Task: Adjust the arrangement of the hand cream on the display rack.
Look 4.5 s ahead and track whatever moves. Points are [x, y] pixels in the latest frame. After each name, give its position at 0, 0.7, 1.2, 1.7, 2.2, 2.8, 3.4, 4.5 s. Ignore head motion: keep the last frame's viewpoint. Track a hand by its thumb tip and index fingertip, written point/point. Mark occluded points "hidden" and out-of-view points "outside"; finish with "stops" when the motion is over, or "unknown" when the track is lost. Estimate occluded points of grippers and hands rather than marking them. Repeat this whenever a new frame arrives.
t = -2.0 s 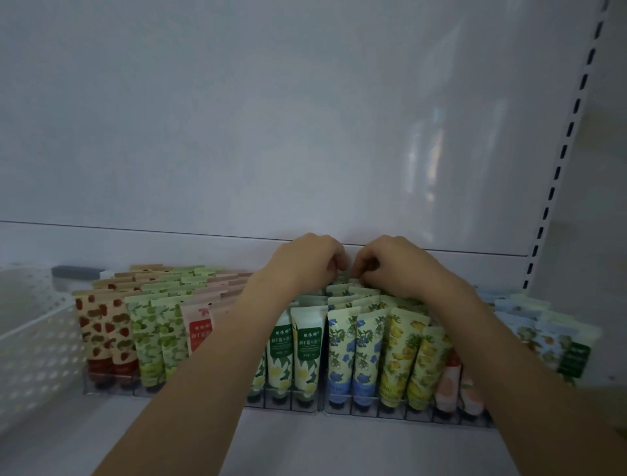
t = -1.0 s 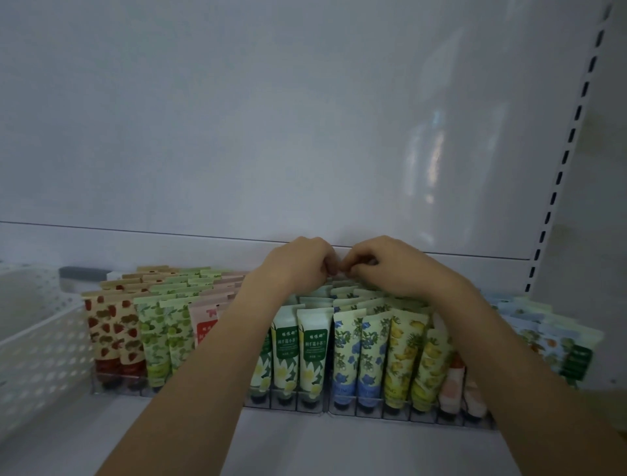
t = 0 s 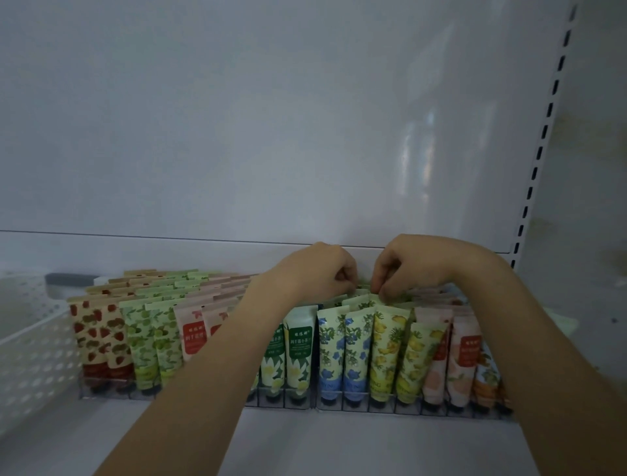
yellow floral hand cream tube: hidden hidden hidden [376, 289] [373, 273] [377, 293] hidden hidden
left hand: [354, 283]/[355, 286] [339, 266]/[354, 272] [338, 272]/[355, 280] [335, 271]/[352, 280] [335, 271]/[353, 279] [358, 283]/[359, 281] [355, 275]/[359, 277] [377, 309]/[364, 308]
right hand: [374, 298]/[368, 295] [371, 281]/[363, 279] [371, 284]/[360, 287] [367, 280]/[365, 283] [370, 253]/[367, 256] [371, 287]/[362, 289] [371, 279]/[364, 279] [386, 322]/[389, 313]

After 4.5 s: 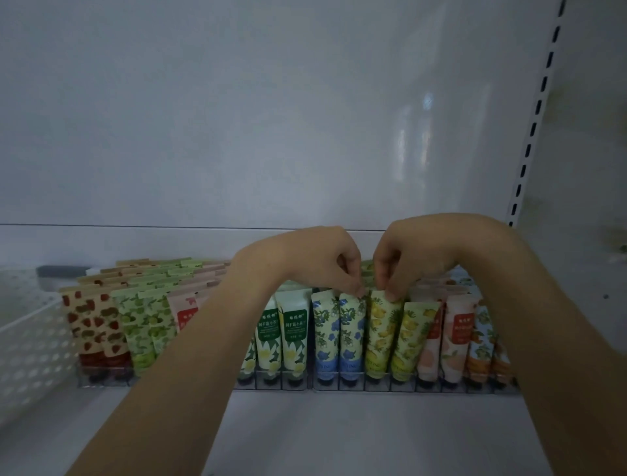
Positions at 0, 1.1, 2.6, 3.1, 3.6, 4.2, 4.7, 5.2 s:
pink peach hand cream tube: [430, 339] [430, 339] [430, 339] [430, 339] [430, 339] [430, 339] [433, 334] [433, 320]
left hand: [370, 290]/[358, 289] [391, 290]/[384, 292] [360, 260]/[369, 265] [352, 241]/[367, 247] [369, 257]/[380, 258] [371, 249]/[382, 248] [416, 290]/[411, 288] [412, 290]/[418, 282]
right hand: [379, 303]/[382, 293] [398, 299]/[396, 300] [391, 272]/[386, 273] [393, 239]/[380, 241] [390, 260]/[380, 262] [392, 252]/[379, 250] [420, 294]/[416, 286] [427, 284]/[422, 281]

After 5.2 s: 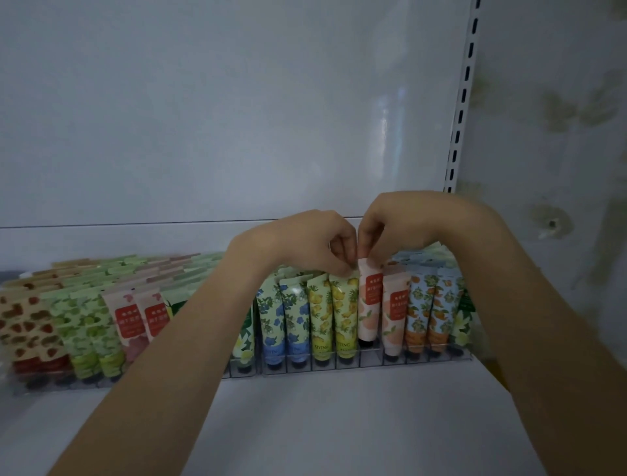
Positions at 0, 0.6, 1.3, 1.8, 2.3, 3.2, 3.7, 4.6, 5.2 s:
pink peach hand cream tube: [369, 299] [376, 305] [371, 314] stops
pink peach hand cream tube: hidden [364, 288] [366, 278] [367, 271] [364, 266] [363, 269] [363, 272] [363, 272] hidden
left hand: [352, 272]/[357, 265] [354, 271]/[358, 259] [364, 262]/[368, 265] [352, 254]/[353, 257] [349, 256]/[351, 258] [351, 253]/[357, 256] [359, 263]/[360, 263] [340, 250]/[350, 253] [339, 251]/[348, 254]
right hand: [364, 266]/[357, 263] [373, 274]/[367, 271] [387, 271]/[379, 271] [358, 267]/[351, 261] [357, 250]/[351, 250] [378, 258]/[371, 254] [378, 259]/[371, 256] [354, 257]/[346, 260] [356, 253]/[349, 253]

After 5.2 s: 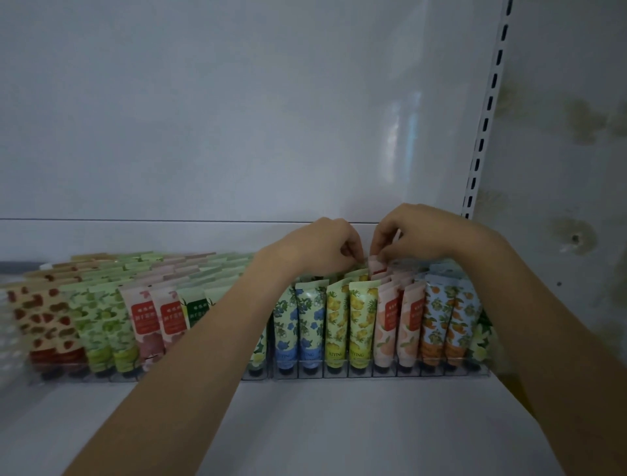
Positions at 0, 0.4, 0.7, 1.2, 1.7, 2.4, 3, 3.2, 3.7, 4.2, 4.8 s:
green-label white flower hand cream tube: [481, 334] [481, 334] [481, 334] [481, 334] [481, 334] [481, 334] [481, 334] [481, 334] [481, 334] [485, 319] [485, 320]
left hand: [355, 257]/[363, 260] [364, 254]/[373, 260] [343, 239]/[357, 243] [339, 247]/[358, 257] [352, 246]/[368, 253] [404, 258]/[409, 262] [410, 279]/[414, 275] [417, 275]/[423, 272] [444, 276]/[445, 273] [474, 278]/[474, 279] [457, 266]/[462, 266]
right hand: [372, 259]/[366, 260] [399, 267]/[389, 268] [381, 240]/[368, 240] [366, 254]/[359, 255] [388, 258]/[381, 255] [423, 260]/[424, 257] [442, 286]/[443, 283] [438, 277]/[432, 269] [459, 285]/[452, 284] [490, 283]/[488, 274] [486, 273]/[487, 273]

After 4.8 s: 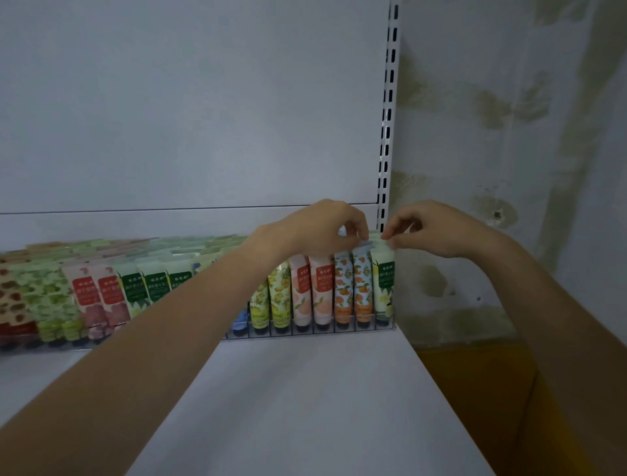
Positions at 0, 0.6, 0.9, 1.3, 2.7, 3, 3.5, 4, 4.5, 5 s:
left hand: [358, 236]/[366, 237] [338, 238]/[341, 241] [337, 237]/[343, 238] [332, 220]/[338, 227] [321, 234]/[323, 235] [333, 230]/[339, 233] [339, 229]/[345, 227] [332, 227]/[353, 236] [328, 228]/[332, 230] [325, 227]/[337, 229]
right hand: [384, 241]/[381, 240] [355, 241]/[345, 242] [354, 242]/[347, 243] [384, 240]/[376, 241] [335, 235]/[327, 238] [353, 231]/[345, 230] [376, 238]/[371, 235] [380, 234]/[371, 237] [352, 229]/[343, 231] [347, 226]/[338, 229]

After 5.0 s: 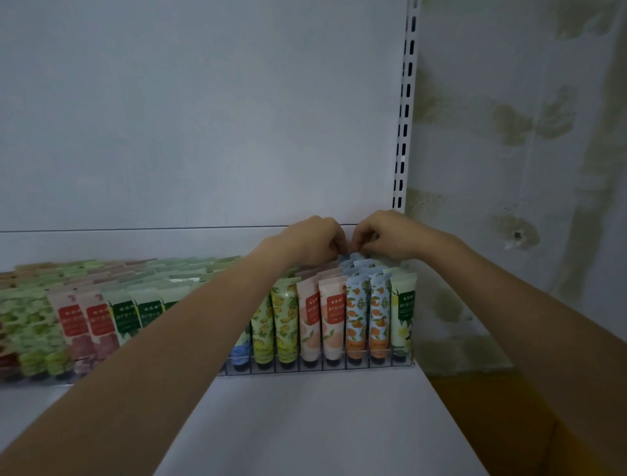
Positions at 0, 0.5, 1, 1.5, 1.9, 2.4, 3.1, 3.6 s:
left hand: [335, 249]/[347, 250] [347, 244]/[362, 249] [354, 247]/[362, 252] [352, 255]/[350, 253] [351, 256]/[354, 254] [333, 259]/[339, 259] [353, 265]/[356, 267] [367, 273]/[361, 274]
right hand: [359, 248]/[349, 251] [384, 252]/[371, 247] [382, 249]/[371, 251] [360, 256]/[353, 256] [358, 261]/[356, 263] [354, 255]/[337, 257] [366, 268]/[363, 269] [388, 267]/[385, 267]

